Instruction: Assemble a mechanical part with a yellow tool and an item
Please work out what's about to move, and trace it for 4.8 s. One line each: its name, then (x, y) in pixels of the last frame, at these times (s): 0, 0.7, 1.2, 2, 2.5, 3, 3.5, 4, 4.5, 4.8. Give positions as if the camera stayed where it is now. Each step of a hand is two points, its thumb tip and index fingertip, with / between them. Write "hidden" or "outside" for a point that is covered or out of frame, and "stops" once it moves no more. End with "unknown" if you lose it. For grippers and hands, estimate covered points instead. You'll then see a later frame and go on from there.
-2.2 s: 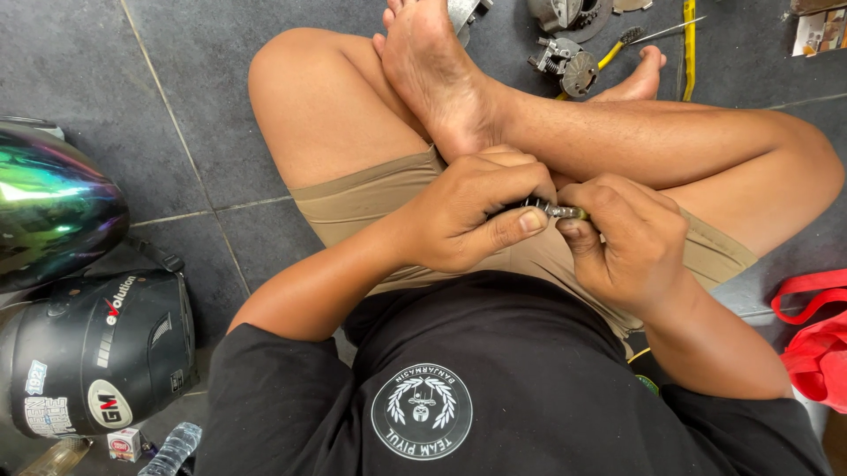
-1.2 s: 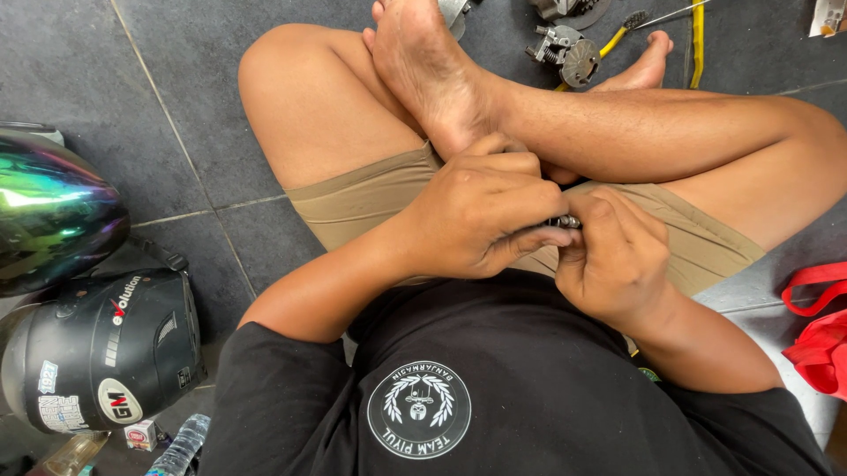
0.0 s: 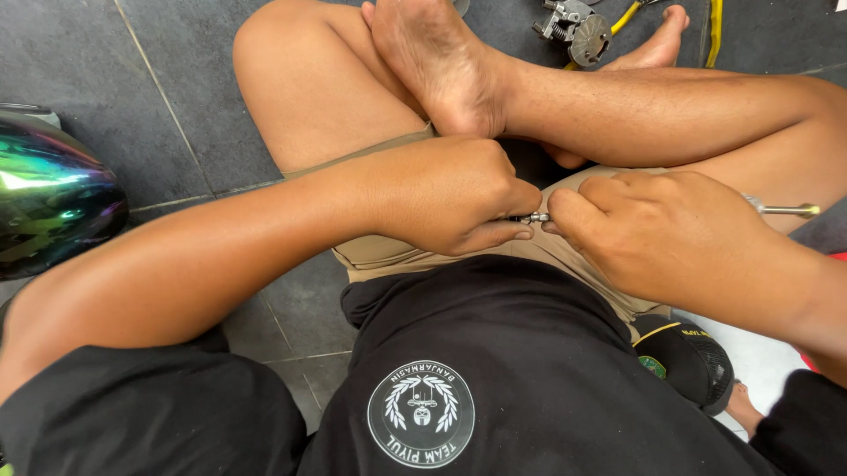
small metal coil spring: (525, 218) (545, 201) (532, 177) (540, 189) (551, 205) (537, 202) (533, 198) (536, 203) (549, 202) (574, 181)
yellow-handled metal tool: (754, 206) (585, 203) (624, 195) (575, 199) (569, 213) (570, 208) (570, 213) (583, 219) (582, 215) (622, 210)
left hand: (524, 237)/(502, 225) (564, 220)/(548, 204) (539, 182)/(553, 159) (558, 201)/(570, 176) (560, 215)/(569, 199) (551, 210)/(562, 190) (548, 212)/(563, 188) (555, 219)/(567, 196) (562, 224)/(591, 183) (577, 195)/(596, 173)
right hand: (596, 211)/(598, 222) (589, 190)/(592, 189) (621, 183)/(617, 165) (578, 200)/(571, 167) (572, 213)/(563, 215) (578, 208)/(572, 193) (580, 212)/(572, 199) (585, 221)/(579, 199) (594, 214)/(593, 200) (635, 216)/(628, 203)

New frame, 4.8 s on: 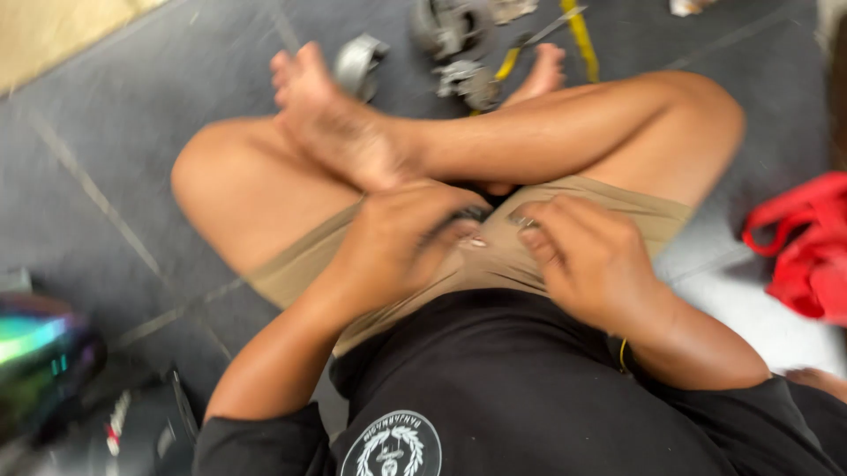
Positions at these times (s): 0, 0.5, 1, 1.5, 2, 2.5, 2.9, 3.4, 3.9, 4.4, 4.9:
small metal coil spring: (468, 214) (494, 176) (523, 229) (517, 261) (509, 275) (488, 270) (472, 279) (465, 274) (464, 242) (469, 260) (459, 242)
yellow-handled metal tool: (527, 222) (682, 438) (645, 245) (536, 249) (527, 256) (508, 263) (497, 269) (514, 288) (521, 240) (509, 241) (497, 234)
left hand: (474, 224)/(482, 203) (505, 184)/(509, 180) (532, 243)/(541, 220) (521, 274)/(537, 244) (523, 284)/(537, 261) (505, 284)/(511, 264) (486, 285)/(495, 265) (480, 272)/(489, 256) (474, 249)/(488, 229) (488, 267)/(498, 239) (470, 256)/(487, 232)
right hand: (537, 225)/(531, 215) (664, 430)/(655, 440) (636, 252)/(636, 231) (551, 244)/(551, 242) (533, 261)/(523, 264) (512, 260)/(515, 296) (503, 267)/(498, 302) (502, 261)/(497, 294) (522, 242)/(515, 256) (509, 245)/(508, 243) (501, 232)/(510, 230)

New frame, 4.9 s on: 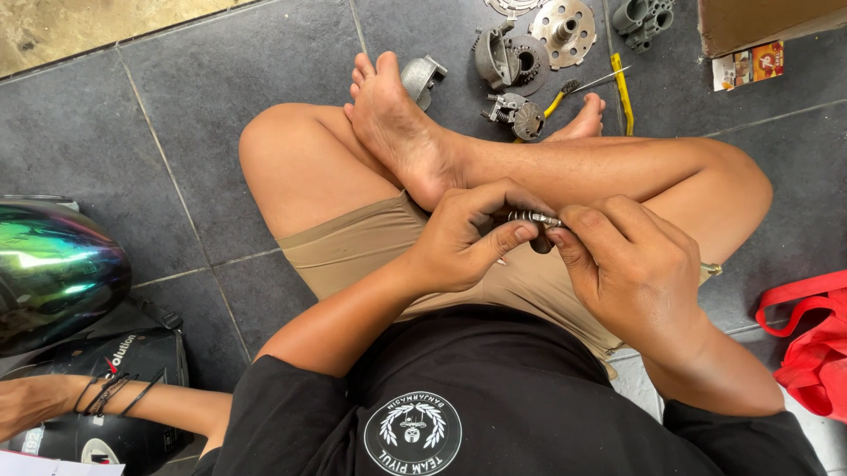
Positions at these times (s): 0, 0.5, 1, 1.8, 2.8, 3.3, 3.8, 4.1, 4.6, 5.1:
small metal coil spring: (525, 216) (521, 214) (522, 240) (538, 250) (502, 240) (514, 235) (502, 223) (507, 216) (506, 225) (511, 228)
yellow-handled metal tool: (555, 222) (546, 220) (542, 243) (555, 252) (515, 241) (593, 241) (575, 234) (575, 226) (548, 225) (550, 230)
left hand: (535, 227)/(551, 213) (531, 224)/(533, 218) (541, 263)/(528, 266) (543, 260)/(542, 255) (510, 245)/(512, 248) (516, 237)/(538, 249) (517, 241)/(528, 233) (511, 224)/(523, 226) (519, 241)/(527, 214) (522, 242)/(517, 214)
right hand: (560, 220)/(567, 221) (551, 216)/(560, 221) (547, 232)/(549, 240) (558, 257)/(557, 258) (518, 239)/(518, 284) (548, 256)/(550, 224) (522, 223)/(528, 215) (530, 222)/(531, 204) (548, 225)/(532, 194) (540, 227)/(527, 206)

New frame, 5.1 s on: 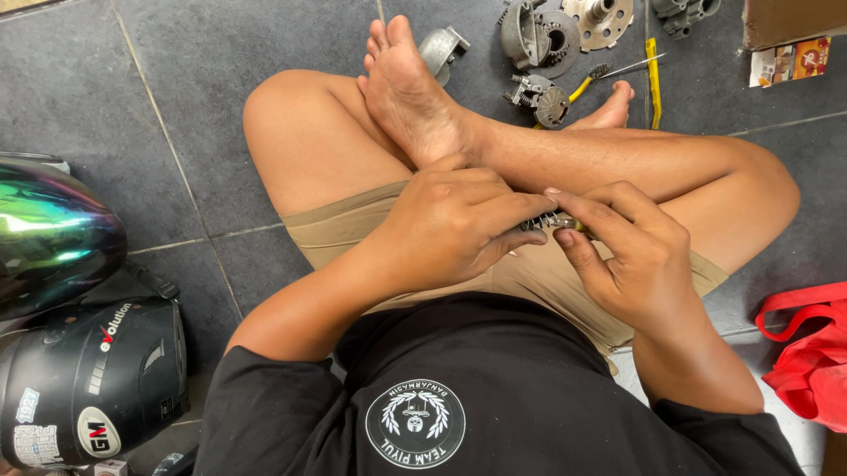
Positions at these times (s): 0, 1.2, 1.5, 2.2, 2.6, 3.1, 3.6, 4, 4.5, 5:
small metal coil spring: (537, 221) (544, 212) (546, 209) (536, 210) (539, 222) (525, 248) (503, 251) (515, 215) (532, 220) (532, 203)
yellow-handled metal tool: (576, 225) (570, 220) (567, 216) (569, 220) (557, 229) (535, 252) (514, 257) (586, 227) (584, 209) (587, 212)
left hand: (548, 237)/(545, 207) (512, 177)/(507, 216) (521, 189)/(515, 214) (541, 222)/(538, 204) (546, 233)/(524, 228) (525, 253)/(507, 260) (505, 258)/(491, 255) (517, 229)/(522, 227) (521, 222)/(532, 206) (538, 217)/(530, 191)
right hand: (565, 221)/(553, 197) (575, 222)/(562, 196) (565, 215)/(546, 194) (568, 218)/(548, 204) (559, 231)/(546, 243) (541, 255)/(527, 287) (523, 255)/(515, 285) (534, 231)/(546, 193) (537, 207)/(538, 198) (539, 209)/(543, 191)

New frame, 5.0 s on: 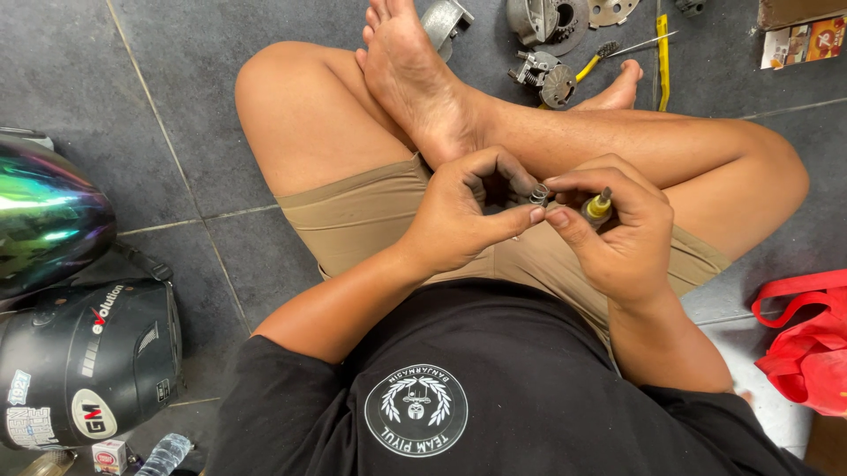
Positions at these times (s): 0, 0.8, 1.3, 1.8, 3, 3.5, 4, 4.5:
small metal coil spring: (540, 196) (523, 178) (540, 203) (536, 196) (533, 206) (537, 205) (526, 219) (537, 287)
yellow-handled metal tool: (598, 206) (601, 217) (580, 221) (579, 221) (574, 222) (566, 220) (545, 225) (739, 187)
left hand: (546, 211)/(538, 183) (532, 196)/(528, 168) (551, 217)/(546, 187) (539, 197)/(555, 190) (541, 215)/(543, 211) (540, 218)/(530, 219) (528, 233)/(509, 229) (532, 288)/(519, 285)
right hand: (548, 202)/(552, 183) (588, 218)/(595, 199) (566, 217)/(562, 204) (559, 215)/(558, 200) (568, 218)/(565, 205) (564, 222)/(563, 201) (555, 225)/(550, 214) (753, 162)/(700, 193)

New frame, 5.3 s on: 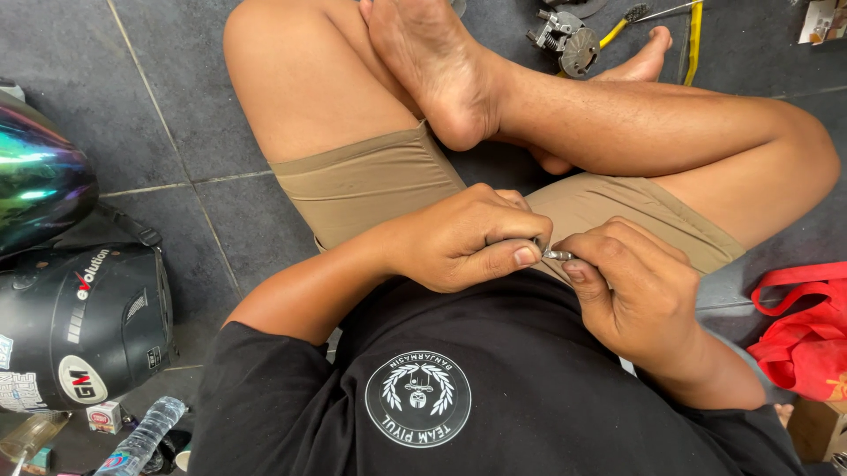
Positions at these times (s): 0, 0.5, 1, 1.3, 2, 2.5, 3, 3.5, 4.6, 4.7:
small metal coil spring: (543, 251) (532, 245) (531, 267) (530, 248) (529, 260) (520, 256) (534, 240) (535, 220) (524, 191) (531, 195)
yellow-handled metal tool: (562, 255) (562, 247) (645, 241) (569, 255) (549, 261) (540, 255) (571, 250) (609, 263) (571, 215) (568, 216)
left hand: (537, 256)/(518, 267) (561, 281)/(520, 250) (550, 295)/(519, 274) (555, 275)/(515, 251) (544, 272)/(522, 264) (536, 262)/(524, 255) (540, 260)/(534, 243) (532, 237)/(536, 225) (538, 197)/(530, 195) (544, 203)/(537, 199)
right hand: (574, 258)/(562, 250) (573, 253)/(566, 247) (645, 244)/(617, 251) (579, 260)/(577, 257) (555, 256)/(553, 283) (547, 241)/(538, 282) (568, 251)/(559, 261) (557, 234)/(563, 223) (581, 210)/(567, 177) (578, 209)/(563, 176)

